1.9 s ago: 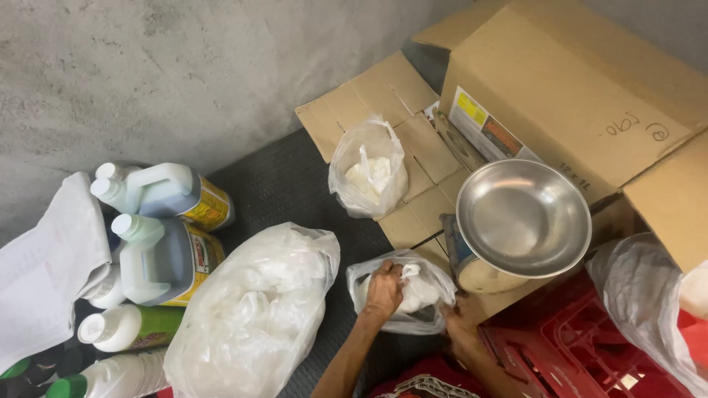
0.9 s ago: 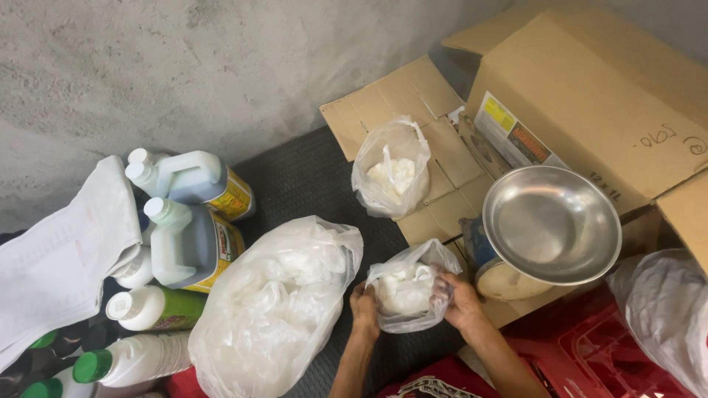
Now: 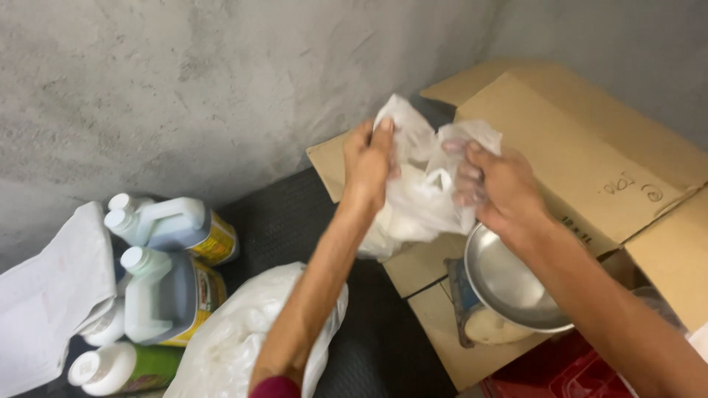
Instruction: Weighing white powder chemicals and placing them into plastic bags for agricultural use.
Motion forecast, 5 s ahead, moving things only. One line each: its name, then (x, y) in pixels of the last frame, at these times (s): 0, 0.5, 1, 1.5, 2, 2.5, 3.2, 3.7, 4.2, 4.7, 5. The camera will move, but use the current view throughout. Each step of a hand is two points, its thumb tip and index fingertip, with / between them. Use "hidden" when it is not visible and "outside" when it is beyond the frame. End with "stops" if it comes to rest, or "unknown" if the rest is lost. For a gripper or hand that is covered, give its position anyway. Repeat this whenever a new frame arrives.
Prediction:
small plastic bag of white powder: (426, 182) (406, 155) (427, 179) (425, 171) stops
small plastic bag of white powder: (376, 240) (376, 240) (376, 240) (370, 195) (382, 185) (361, 191) (352, 202) stops
large bag stuffed with plastic bags: (249, 337) (249, 337) (249, 337) (249, 337) (249, 337) (249, 337) (243, 337) (210, 350) (209, 357) (218, 352) (218, 352)
crumpled clear plastic bag: hidden hidden hidden hidden hidden hidden hidden (271, 310) (340, 313) (321, 305) (355, 319)
left hand: (386, 120)/(396, 127) (406, 87)/(400, 91) (427, 130)/(423, 123) (352, 228)/(341, 229) (362, 155)/(360, 151) (332, 135)/(340, 129) (219, 366)/(224, 338) (225, 334)/(207, 302) (250, 298)/(253, 281) (302, 307)/(302, 302) (330, 315)/(336, 311)
right hand: (469, 146)/(447, 152) (442, 142)/(433, 137) (458, 137)/(462, 130) (380, 191)/(387, 159) (410, 185)/(405, 180) (361, 154)/(361, 135) (292, 276)/(289, 254) (277, 303)/(277, 298) (362, 282)/(346, 275) (377, 305)/(379, 288) (373, 305)/(374, 295)

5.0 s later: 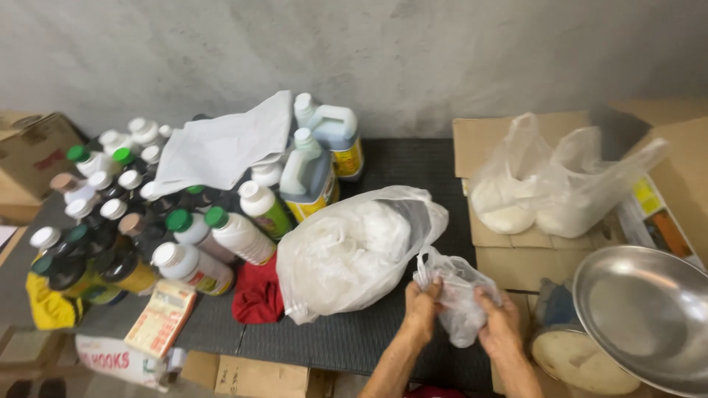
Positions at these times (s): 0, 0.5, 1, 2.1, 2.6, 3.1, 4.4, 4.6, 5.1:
large bag stuffed with plastic bags: (352, 252) (351, 260) (346, 268) (354, 259) (333, 266) (331, 262) (347, 272) (347, 272) (339, 276)
crumpled clear plastic bag: (459, 294) (454, 276) (465, 269) (465, 269) (465, 269) (465, 269) (458, 240) (453, 230) (447, 228)
crumpled translucent plastic bag: hidden hidden hidden (335, 209) (362, 250) (404, 221) (573, 344) (531, 308) (436, 286)
left hand: (440, 278)/(445, 278) (362, 290)/(352, 268) (355, 271)/(340, 243) (300, 214)/(300, 216) (325, 244)/(317, 228) (352, 248)/(364, 241) (431, 274)/(438, 268) (451, 306)/(447, 271) (361, 282)/(343, 246)
right hand: (478, 292)/(482, 284) (450, 265)/(463, 247) (370, 250)/(373, 240) (367, 267)/(361, 256) (387, 227)/(375, 231) (381, 221)/(385, 216) (656, 349)/(642, 334) (559, 313)/(569, 297) (406, 273)/(412, 251)

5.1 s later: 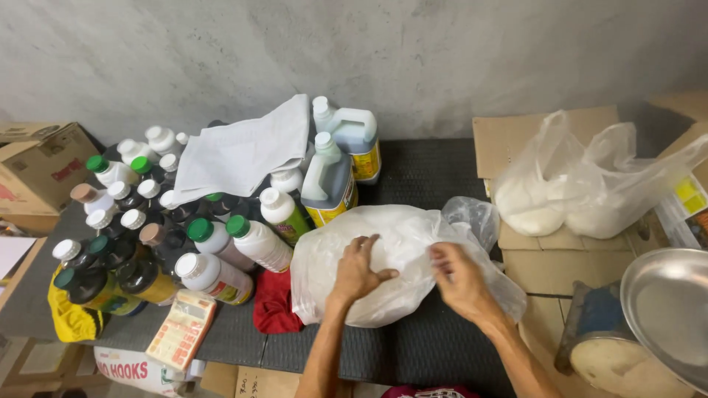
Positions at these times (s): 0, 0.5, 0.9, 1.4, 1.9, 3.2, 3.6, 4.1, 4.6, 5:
thin white plastic bag: (426, 241) (432, 241) (441, 216) (563, 311) (548, 340) outside outside outside outside outside
left hand: (393, 271)/(375, 236) (392, 234)/(384, 196) (336, 205)/(331, 198) (499, 312)/(510, 278) (535, 318)/(546, 316) outside/(604, 393) outside/(626, 393) outside outside outside
right hand: (439, 262)/(443, 240) (452, 243)/(446, 234) (528, 234)/(527, 233) (613, 327)/(610, 295) (576, 368)/(576, 350) outside outside outside outside outside

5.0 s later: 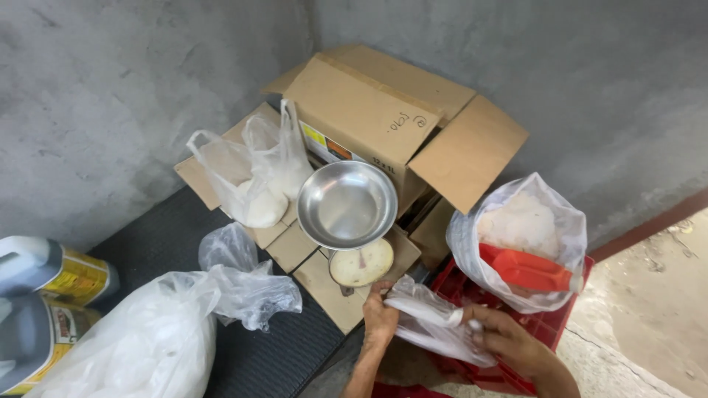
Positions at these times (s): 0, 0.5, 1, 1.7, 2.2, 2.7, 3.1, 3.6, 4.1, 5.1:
thin white plastic bag: (434, 321) (392, 264) (353, 198) (351, 213) (359, 208) (344, 204) stops
red plastic scoop: (529, 270) (529, 270) (529, 270) (529, 270) (529, 270) (506, 271) (548, 265) (538, 260) (575, 264) (555, 279)
left hand: (393, 297)/(391, 283) (347, 290)/(358, 276) (320, 201)/(317, 188) (324, 207)/(326, 189) (357, 200)/(367, 179) (508, 232)/(505, 209) (492, 250)/(470, 212) (501, 269)/(475, 245) (506, 281)/(508, 281) (498, 250)/(476, 242)
right hand: (484, 343)/(463, 318) (422, 262)/(411, 227) (370, 197)/(358, 161) (369, 191)/(357, 176) (390, 192)/(384, 175) (511, 277)/(516, 255) (557, 250)/(551, 234) (549, 238)/(548, 235) (556, 234)/(558, 235) (550, 262)/(551, 255)

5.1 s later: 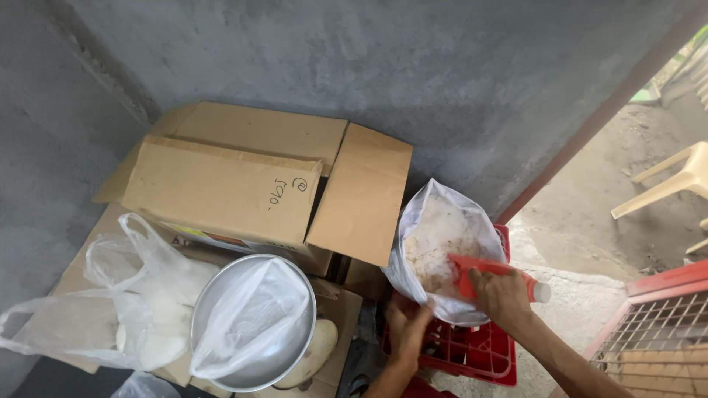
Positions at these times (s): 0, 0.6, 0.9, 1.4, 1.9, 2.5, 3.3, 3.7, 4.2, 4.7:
thin white plastic bag: (251, 320) (251, 320) (251, 320) (251, 320) (251, 320) (251, 320) (251, 320) (260, 320) (265, 322) (266, 330)
red plastic scoop: (490, 279) (442, 289) (435, 287) (432, 283) (429, 279) (446, 280) (470, 294) (392, 312) (262, 339) (235, 313)
left hand: (430, 303)/(406, 293) (412, 287)/(406, 267) (405, 290)/(401, 273) (412, 287)/(401, 289) (409, 284)/(401, 273) (395, 272)/(387, 261) (411, 314)/(399, 287) (252, 371)/(247, 343) (193, 344)/(184, 337) (192, 339)/(189, 336)
right hand: (481, 286)/(479, 277) (452, 287)/(445, 276) (441, 297)/(443, 284) (435, 296)/(440, 281) (429, 290)/(439, 277) (458, 300)/(472, 289) (486, 323)/(500, 314) (421, 336)/(431, 321) (286, 345)/(281, 314) (217, 344)/(218, 341)

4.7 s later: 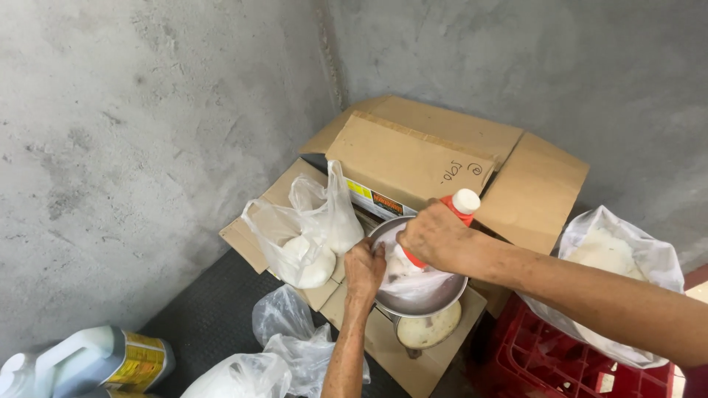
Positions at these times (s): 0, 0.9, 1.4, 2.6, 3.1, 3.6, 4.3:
thin white plastic bag: (412, 274) (414, 259) (407, 257) stops
red plastic scoop: (439, 224) (464, 241) (692, 283) (629, 285) (636, 306) (591, 303) (614, 304)
left hand: (381, 244)/(376, 242) (389, 244)/(381, 235) (544, 291)/(546, 281) (580, 292)/(554, 274) (567, 300)/(544, 269) (572, 304)/(545, 272) (513, 271)/(528, 273)
right hand: (420, 242)/(418, 241) (477, 238)/(458, 225) outside (633, 311)/(612, 293) (635, 316)/(621, 301) (611, 312)/(608, 299) (618, 316)/(604, 299)

